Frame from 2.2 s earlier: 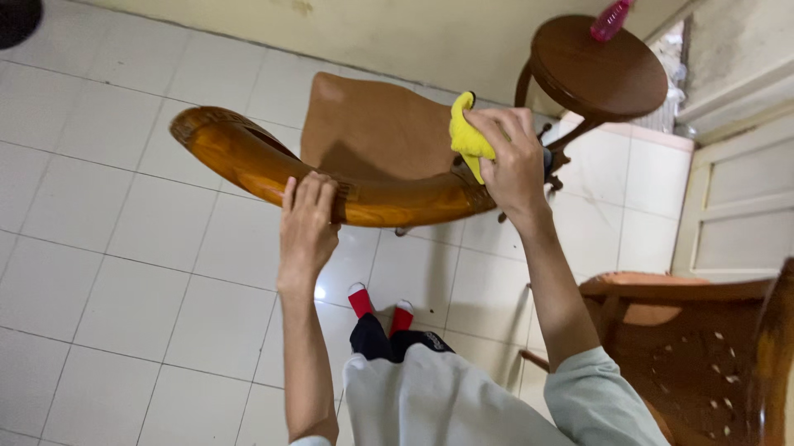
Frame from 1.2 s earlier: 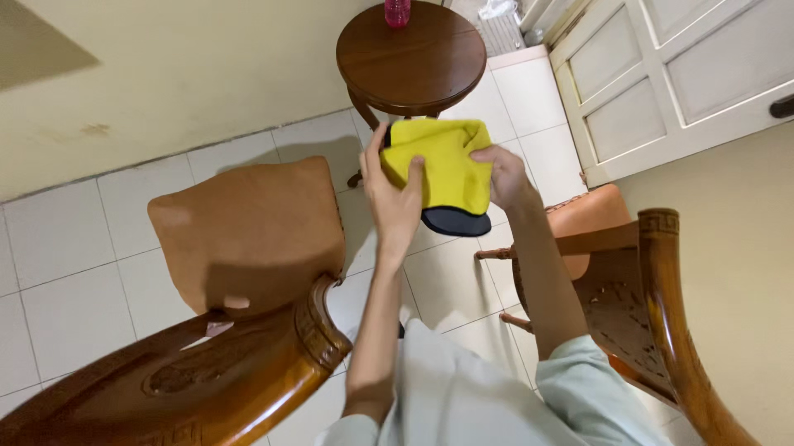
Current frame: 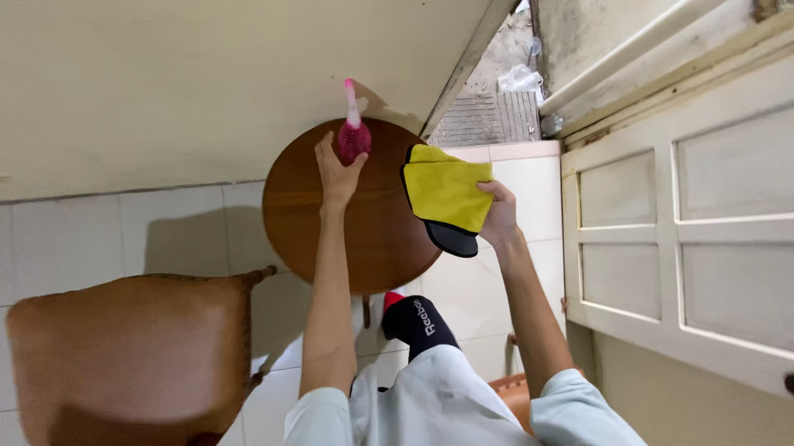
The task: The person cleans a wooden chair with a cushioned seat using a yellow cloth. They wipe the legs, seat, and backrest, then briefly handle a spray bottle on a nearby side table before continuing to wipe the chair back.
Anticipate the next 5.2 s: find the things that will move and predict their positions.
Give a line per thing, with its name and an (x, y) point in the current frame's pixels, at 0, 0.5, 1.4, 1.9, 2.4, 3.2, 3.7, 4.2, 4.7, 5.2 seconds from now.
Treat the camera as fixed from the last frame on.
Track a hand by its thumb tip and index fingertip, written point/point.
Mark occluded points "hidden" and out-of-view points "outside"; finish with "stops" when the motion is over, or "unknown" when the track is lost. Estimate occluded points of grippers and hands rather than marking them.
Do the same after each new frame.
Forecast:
yellow cloth with grey backing: (447, 195) (452, 177) (404, 154) (410, 157) (442, 156) (430, 169) (379, 165) (150, 287) outside outside
pink spray bottle: (354, 134) (360, 137) (385, 226) (368, 204) (350, 128) (347, 124) stops
left hand: (365, 154)/(330, 130) (360, 124)/(339, 100) (395, 202)/(390, 188) (376, 177)/(367, 156) (362, 112)/(335, 95) (361, 132)/(325, 109) (313, 214)/(289, 200) (136, 415)/(116, 406) outside outside
right hand: (483, 183)/(458, 171) (481, 165)/(461, 159) (436, 133)/(409, 132) (443, 139)/(419, 137) (473, 148)/(453, 142) (461, 160)/(443, 161) (415, 150)/(387, 140) (169, 255)/(128, 250) outside outside

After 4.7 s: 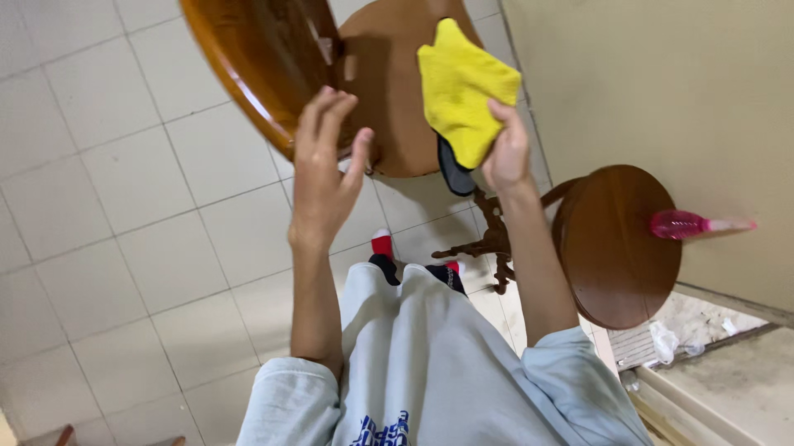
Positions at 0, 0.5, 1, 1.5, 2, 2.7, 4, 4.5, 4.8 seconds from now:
yellow cloth with grey backing: (464, 99) (301, 100) (290, 115) (243, 70) (220, 9) outside outside outside (223, 18)
left hand: (366, 131)/(351, 99) (246, 140)/(229, 107) (226, 104)/(218, 76) (186, 113)/(176, 91) (171, 87)/(164, 64) (126, 10)/outside outside (190, 32)/outside (193, 62)/(179, 31)
right hand: (495, 102)/(472, 78) (304, 149)/(288, 89) (298, 172)/(254, 119) (270, 136)/(215, 85) (223, 66)/(183, 6) (200, 40)/outside outside (222, 5)/outside (233, 81)/(197, 25)

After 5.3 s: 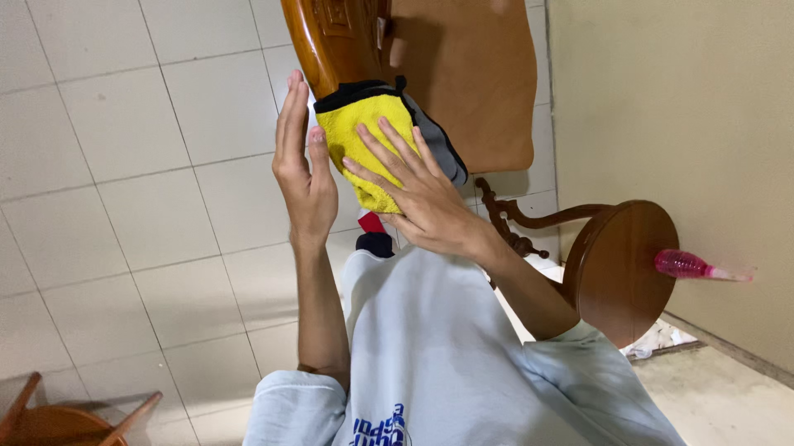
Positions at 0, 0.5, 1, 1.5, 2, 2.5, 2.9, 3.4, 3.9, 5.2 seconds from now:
yellow cloth with grey backing: (375, 142) (394, 148) (420, 142) (415, 141) (408, 138) (398, 125) (404, 129) (415, 145) (417, 163) (421, 143)
left hand: (313, 123)/(303, 79) (348, 157)/(322, 124) (402, 195)/(372, 185) (401, 198)/(375, 187) (406, 199)/(378, 189) (404, 200)/(373, 183) (406, 199)/(374, 185) (406, 199)/(374, 185) (415, 235)/(380, 201) (420, 200)/(394, 179)
right hand: (376, 214)/(345, 161) (408, 209)/(383, 161) (433, 177)/(416, 132) (426, 173)/(407, 137) (425, 166)/(400, 147) (415, 151)/(393, 140) (419, 151)/(400, 139) (425, 174)/(409, 156) (420, 213)/(416, 181) (430, 170)/(415, 154)

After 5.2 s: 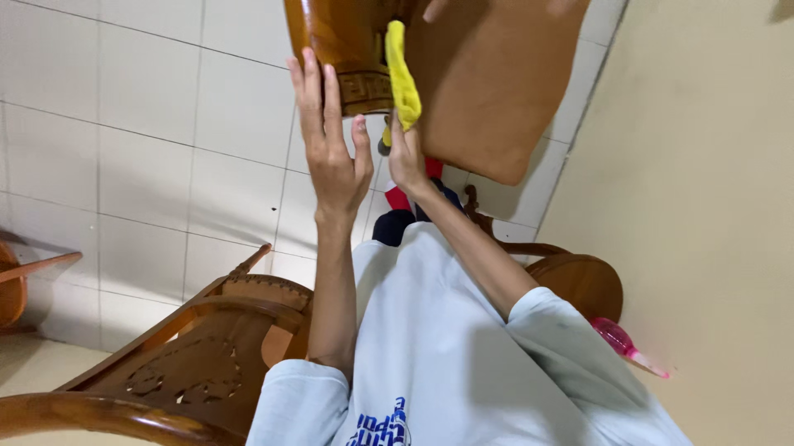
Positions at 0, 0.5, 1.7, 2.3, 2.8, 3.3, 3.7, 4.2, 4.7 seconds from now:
yellow cloth with grey backing: (401, 81) (397, 75) (398, 78) (398, 74) (394, 62) (386, 36) (400, 73) (400, 84) (390, 62)
left hand: (353, 111)/(328, 67) (355, 96)/(328, 49) (345, 98)/(326, 50) (350, 96)/(327, 49) (353, 97)/(327, 51) (366, 69)/(342, 19) (357, 58)/(341, 21) stops
right hand: (397, 111)/(392, 92) (392, 112)/(380, 112) (393, 115)/(401, 68) (400, 101)/(393, 80) (397, 90)/(388, 69) (389, 73)/(381, 36) (403, 86)/(397, 81) (401, 116)/(395, 95) (397, 91)/(385, 67)

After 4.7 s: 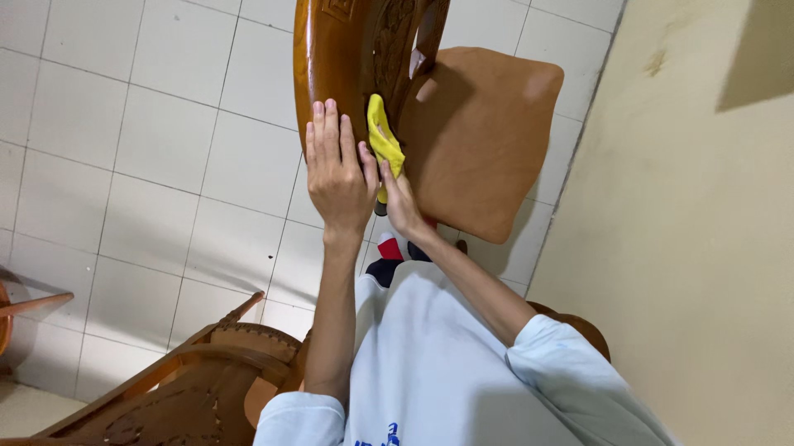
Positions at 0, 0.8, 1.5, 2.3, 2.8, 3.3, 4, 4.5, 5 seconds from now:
yellow cloth with grey backing: (383, 139) (387, 147) (393, 148) (390, 148) (389, 142) (387, 124) (394, 141) (398, 159) (386, 149)
left hand: (357, 143)/(342, 114) (358, 146)/(345, 118) (359, 145)/(347, 118) (371, 163)/(357, 134) (368, 161)/(354, 131) (372, 163)/(360, 137) (370, 172)/(357, 139) (374, 172)/(360, 139) (375, 169)/(364, 137)
right hand: (389, 163)/(380, 142) (389, 180)/(384, 151) (392, 178)/(385, 155) (390, 181)/(385, 153) (392, 156)/(383, 146) (392, 135)/(375, 137) (398, 154)/(379, 149) (394, 182)/(384, 163) (384, 184)/(388, 141)

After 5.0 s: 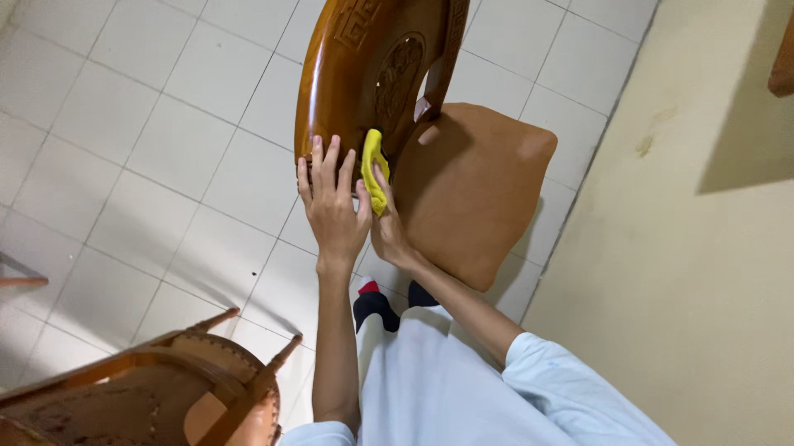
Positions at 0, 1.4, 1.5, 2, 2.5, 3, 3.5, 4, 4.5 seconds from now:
yellow cloth with grey backing: (373, 170) (382, 180) (385, 186) (389, 179) (390, 187) (384, 179) (389, 195) (376, 146) (381, 150)
left hand: (358, 182)/(352, 152) (346, 196)/(345, 169) (343, 197)/(345, 172) (344, 201)/(345, 172) (345, 193)/(346, 173) (343, 188)/(346, 170) (337, 186)/(336, 153) (337, 187)/(322, 146) (335, 190)/(320, 148)
right hand: (366, 200)/(376, 163) (376, 208)/(374, 189) (381, 210)/(379, 192) (391, 181)/(378, 178) (390, 207)/(382, 198) (382, 203)/(375, 192) (395, 194)/(384, 196) (370, 172)/(372, 145) (375, 159)/(370, 155)

